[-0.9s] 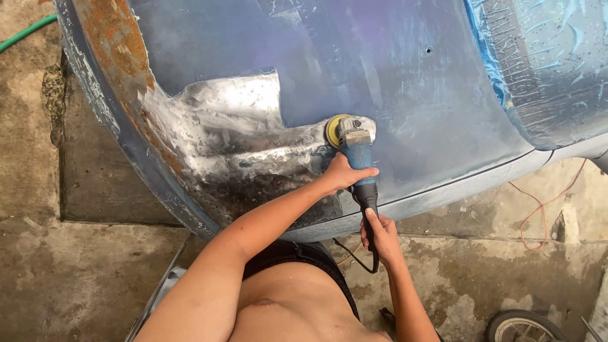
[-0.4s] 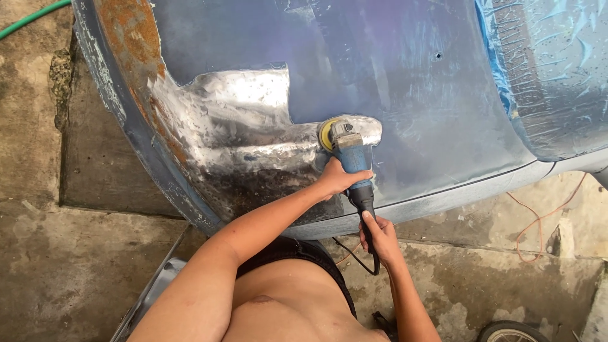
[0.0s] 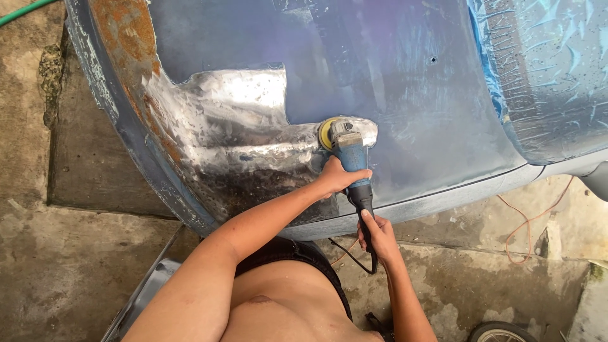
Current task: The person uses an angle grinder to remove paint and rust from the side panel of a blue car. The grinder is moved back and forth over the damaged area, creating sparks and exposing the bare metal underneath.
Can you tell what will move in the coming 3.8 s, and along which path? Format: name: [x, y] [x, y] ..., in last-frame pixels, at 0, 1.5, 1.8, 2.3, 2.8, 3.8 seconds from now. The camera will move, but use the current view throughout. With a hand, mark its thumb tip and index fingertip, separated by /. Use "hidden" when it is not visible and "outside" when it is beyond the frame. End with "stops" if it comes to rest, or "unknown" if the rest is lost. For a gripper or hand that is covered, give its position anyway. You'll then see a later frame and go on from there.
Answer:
blue angle grinder with yellow disc: [352, 159] [356, 155] [343, 158] [354, 158] [351, 154] [340, 150]
left hand: [374, 170]/[337, 160] [380, 165]/[341, 154] [366, 165]/[331, 158] [374, 166]/[339, 160] [350, 212]/[375, 181] [358, 199]/[358, 173]

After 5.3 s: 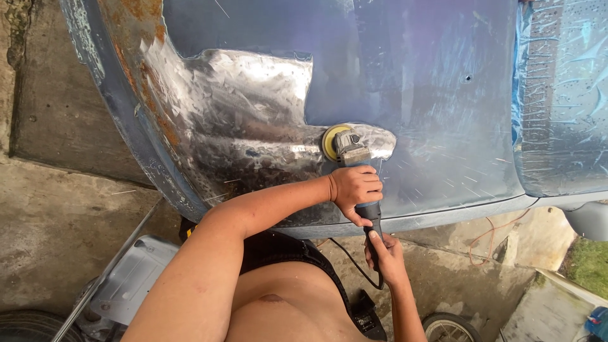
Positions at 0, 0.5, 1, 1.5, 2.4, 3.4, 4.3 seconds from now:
blue angle grinder with yellow disc: [360, 167] [371, 167] [365, 166] [388, 170] [374, 166] [361, 165] [385, 168]
left hand: [370, 224]/[374, 197] [378, 225]/[383, 197] [376, 222]/[376, 195] [393, 225]/[397, 201] [380, 222]/[383, 196] [375, 222]/[374, 193] [389, 224]/[393, 198]
right hand: [370, 232]/[366, 250] [377, 231]/[372, 249] [374, 229]/[367, 242] [386, 233]/[376, 246] [376, 231]/[369, 249] [373, 230]/[369, 247] [384, 232]/[375, 248]

